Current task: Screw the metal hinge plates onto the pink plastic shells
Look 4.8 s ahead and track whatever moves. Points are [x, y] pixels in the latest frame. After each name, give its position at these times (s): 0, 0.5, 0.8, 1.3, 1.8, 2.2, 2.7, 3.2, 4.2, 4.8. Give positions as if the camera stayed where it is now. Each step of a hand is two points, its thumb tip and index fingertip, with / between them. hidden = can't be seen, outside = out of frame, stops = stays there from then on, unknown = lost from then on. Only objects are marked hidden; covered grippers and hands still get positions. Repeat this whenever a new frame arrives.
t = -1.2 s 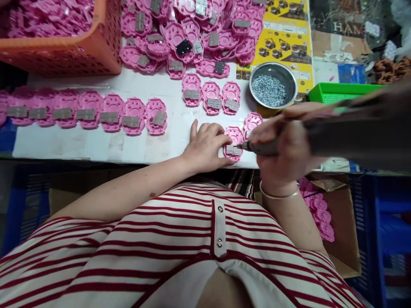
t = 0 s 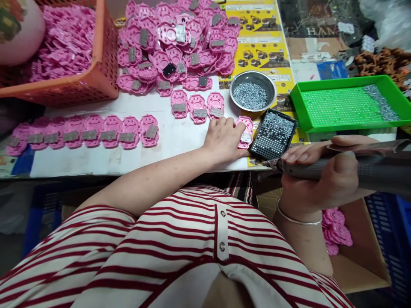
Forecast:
grey electric screwdriver: [350, 169] [346, 169] [341, 159] [346, 163] [374, 170] [386, 164] [365, 155] [350, 147] [330, 148] [330, 150]
pink shell with hinge plate: [215, 123] [205, 108] hidden hidden hidden hidden hidden hidden hidden hidden
pink shell with hinge plate: [244, 132] [212, 98] hidden hidden hidden hidden hidden hidden hidden hidden
pink shell with hinge plate: [179, 104] [179, 104] [179, 104] [179, 99] [196, 123] [195, 127] stops
pink shell with hinge plate: [198, 109] [198, 109] [198, 109] [199, 106] [212, 134] stops
pink shell with hinge plate: [216, 106] [216, 106] [216, 106] [217, 106] [231, 137] [234, 136] [233, 134] [237, 136] [234, 140] [234, 141]
left hand: [250, 150]/[240, 130] [205, 116]/[203, 97] [194, 62]/[165, 2] [218, 120]/[217, 107] [228, 153]/[229, 137] [250, 156]/[253, 152] [251, 159]/[245, 162] [243, 158]/[244, 152] [235, 149]/[232, 146] [235, 155]/[232, 152]
right hand: [342, 153]/[331, 142] [343, 155]/[351, 138] [333, 145]/[341, 132] [329, 153]/[339, 137] [353, 151]/[352, 139] [364, 147]/[364, 133] [324, 143]/[320, 128] [309, 139]/[306, 123] [334, 134]/[328, 122] [327, 139]/[304, 140]

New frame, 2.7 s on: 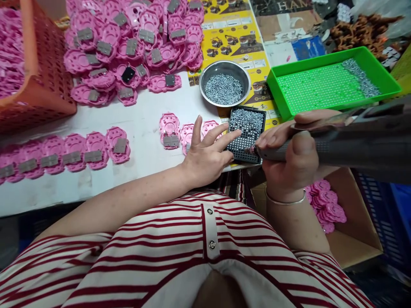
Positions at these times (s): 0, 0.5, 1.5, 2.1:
grey electric screwdriver: [340, 147] [324, 138] [300, 144] [301, 146]
pink shell with hinge plate: [211, 132] [215, 134] [213, 138] [213, 140]
left hand: [234, 155]/[230, 160] [225, 156]/[227, 149] [217, 148]/[214, 144] [217, 154]/[214, 151]
right hand: [295, 138]/[292, 118] [280, 133]/[278, 113] [302, 127]/[297, 111] [296, 134]/[274, 135]

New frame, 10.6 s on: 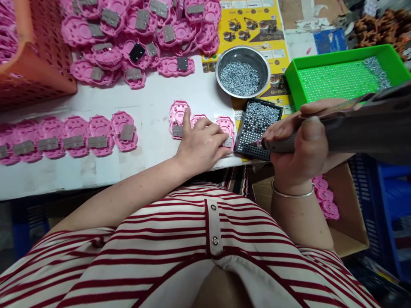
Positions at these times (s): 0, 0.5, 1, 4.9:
grey electric screwdriver: [340, 134] [336, 162] [335, 162] [318, 137]
left hand: [230, 148]/[227, 140] [243, 150]/[241, 143] [229, 146]/[228, 148] [228, 150]/[227, 152]
right hand: [301, 123]/[301, 103] [362, 130]/[339, 131] [327, 145]/[291, 129] [278, 134]/[273, 106]

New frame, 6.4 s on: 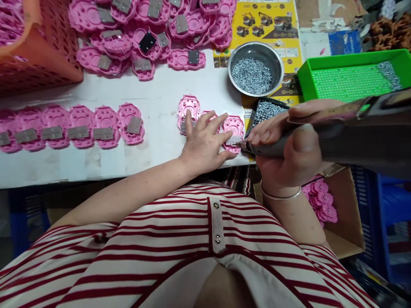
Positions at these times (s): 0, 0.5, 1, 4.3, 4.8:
grey electric screwdriver: hidden [325, 126] [338, 139] [325, 159] [324, 127]
left hand: [234, 152]/[234, 138] [235, 150]/[232, 139] [235, 151]/[232, 138] [234, 150]/[229, 152] [231, 152]/[228, 155]

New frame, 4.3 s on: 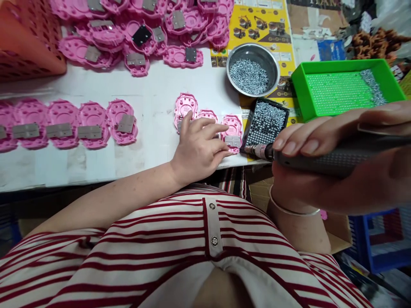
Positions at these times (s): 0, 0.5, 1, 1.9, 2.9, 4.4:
grey electric screwdriver: [340, 156] [335, 124] [330, 118] [323, 110] hidden [352, 157]

